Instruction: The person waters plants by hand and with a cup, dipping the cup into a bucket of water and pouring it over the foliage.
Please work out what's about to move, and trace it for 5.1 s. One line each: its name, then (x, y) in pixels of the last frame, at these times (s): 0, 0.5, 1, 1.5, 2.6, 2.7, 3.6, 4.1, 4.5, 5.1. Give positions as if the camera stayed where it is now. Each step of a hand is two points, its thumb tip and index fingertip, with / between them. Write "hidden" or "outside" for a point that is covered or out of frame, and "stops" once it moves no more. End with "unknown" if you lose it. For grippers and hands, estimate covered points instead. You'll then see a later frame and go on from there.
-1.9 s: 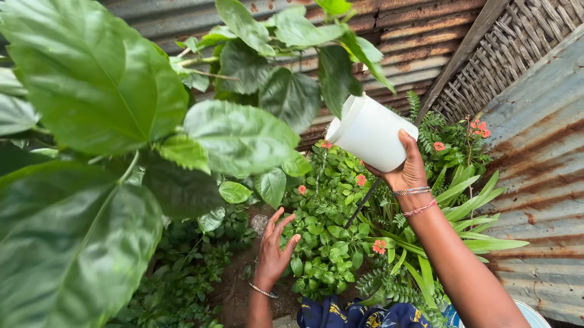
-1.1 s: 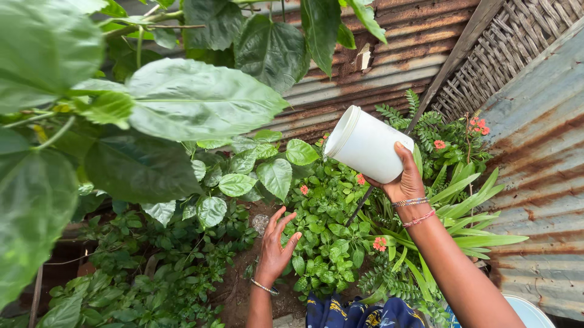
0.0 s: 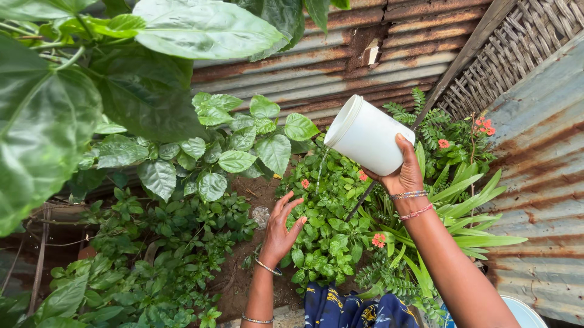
white plastic cup: (369, 136) (376, 141) (393, 139) (406, 137) (453, 120) (445, 118) (396, 126) (384, 129) (376, 135) (372, 142)
long dark wooden stick: (367, 193) (367, 193) (367, 193) (367, 193) (366, 80) (355, 84) (316, 132) (316, 137) stops
left hand: (306, 218)/(301, 199) (307, 221)/(303, 202) (306, 224)/(302, 205) (322, 176)/(318, 160) (370, 96)/(367, 102) (357, 108)/(353, 118) (329, 167)/(327, 177) (331, 172)/(328, 181) stops
right hand: (400, 137)/(390, 131) (407, 142)/(398, 135) (424, 140)/(416, 132) (437, 138)/(429, 131) (489, 121)/(472, 112) (481, 119)/(467, 110) (422, 121)/(412, 117) (410, 125)/(401, 121) (400, 129)/(392, 127) (396, 136)/(388, 133)

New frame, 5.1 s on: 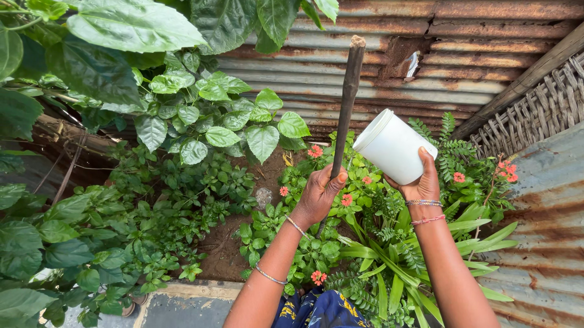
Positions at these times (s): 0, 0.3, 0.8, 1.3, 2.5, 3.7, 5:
white plastic cup: (394, 148) (389, 152) (387, 159) (391, 166) (411, 179) (425, 156) (423, 142)
long dark wooden stick: (341, 146) (340, 146) (341, 146) (342, 145) (341, 146) (347, 155) (352, 159)
left hand: (346, 175)/(342, 180) (346, 174)/(341, 179) (346, 174)/(342, 179) (345, 173)/(342, 178) (343, 174)/(339, 180) (348, 182)/(342, 188) (351, 190)/(347, 194)
right hand: (422, 149)/(413, 142) (418, 154)/(409, 146) (415, 161)/(408, 155) (418, 168)/(411, 160) (438, 184)/(434, 174) (453, 161)/(446, 154) (448, 143)/(442, 138)

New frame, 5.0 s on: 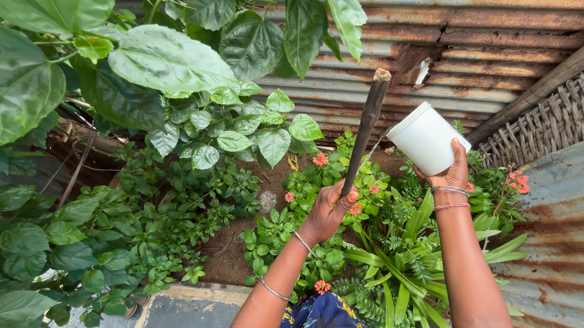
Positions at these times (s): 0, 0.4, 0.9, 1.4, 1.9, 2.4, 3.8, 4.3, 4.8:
white plastic cup: (428, 139) (434, 138) (438, 138) (440, 138) (443, 144) (442, 139) (415, 106) (415, 100) (413, 100)
long dark wooden stick: (356, 161) (353, 162) (348, 162) (342, 161) (338, 160) (339, 160) (346, 172) stops
left hand: (357, 193)/(352, 197) (355, 194)/(349, 198) (351, 195)/(346, 201) (347, 193)/(342, 197) (344, 191)/(339, 196) (344, 192)/(339, 197) (348, 203)/(343, 205) (349, 205)/(345, 206) (350, 207)/(349, 205)
right hand: (454, 141)/(447, 135) (460, 139)/(452, 133) (464, 137)/(455, 132) (467, 139)/(457, 131) (469, 145)/(460, 141) (467, 140)/(460, 136) (439, 102)/(430, 101) (440, 95)/(429, 95) (436, 96)/(428, 95)

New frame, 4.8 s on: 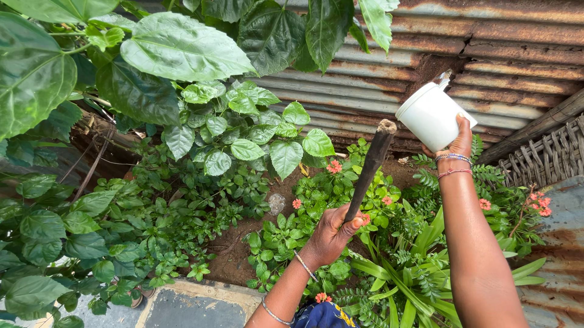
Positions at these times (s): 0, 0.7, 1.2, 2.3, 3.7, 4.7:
white plastic cup: (434, 118) (428, 115) (420, 111) (425, 106) (426, 107) (402, 133)
long dark wooden stick: (361, 189) (357, 194) (354, 196) (344, 237) (346, 246) (346, 227)
left hand: (362, 222)/(362, 220) (358, 225)/(357, 220) (357, 225)/(353, 226) (349, 253)/(342, 254) (352, 258)/(350, 254) (355, 248)/(348, 249)
right hand: (460, 115)/(451, 114) (452, 112)/(446, 110) (443, 108)/(438, 106) (449, 101)/(452, 105) (450, 104)/(455, 106) (423, 130)/(430, 130)

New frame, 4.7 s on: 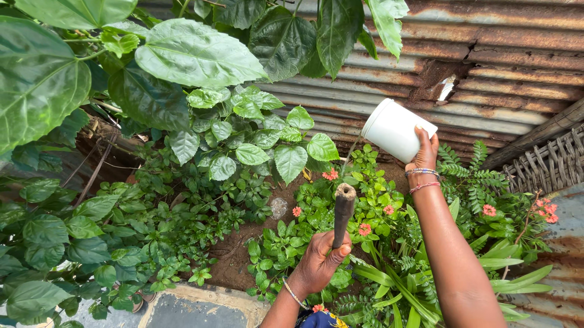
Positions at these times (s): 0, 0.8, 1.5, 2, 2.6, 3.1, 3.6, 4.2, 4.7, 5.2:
white plastic cup: (398, 131) (389, 139) (384, 151) (385, 152) (390, 160) (396, 170) (396, 177) (395, 177) (396, 177) (403, 184)
long dark wooden stick: (341, 226) (340, 220) (341, 219) (340, 220) (340, 217) (333, 215) (334, 213) (333, 217) stops
right hand: (419, 128)/(426, 127) (409, 136)/(418, 134) (403, 148)/(416, 148) (404, 149)/(417, 148) (409, 158)/(420, 155) (415, 167)/(424, 164) (414, 174)/(426, 171) (412, 174)/(427, 171) (415, 175)/(431, 172) (420, 182)/(440, 181)

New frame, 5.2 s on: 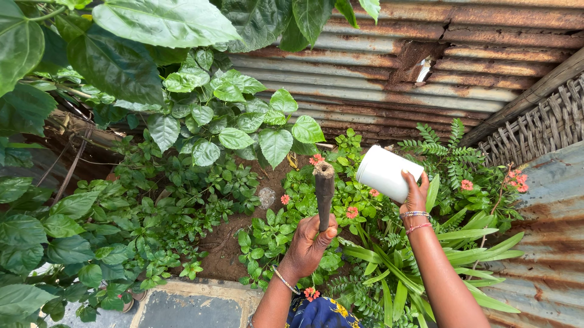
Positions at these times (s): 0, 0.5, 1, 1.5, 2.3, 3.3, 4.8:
white plastic cup: (389, 174) (392, 188) (381, 197) (391, 200) (429, 247) outside outside
long dark wooden stick: (324, 206) (325, 205) (322, 206) (297, 202) (283, 174) (354, 159) (366, 323)
left hand: (336, 230)/(334, 229) (341, 231)/(339, 228) (349, 230)/(344, 230) (341, 227)/(335, 232) (338, 213)/(334, 217) (383, 212)/(370, 193) outside
right hand: (405, 172)/(423, 170) (406, 184)/(426, 182) (392, 194)/(412, 188) (403, 200)/(424, 194) (449, 251)/(462, 249) outside outside

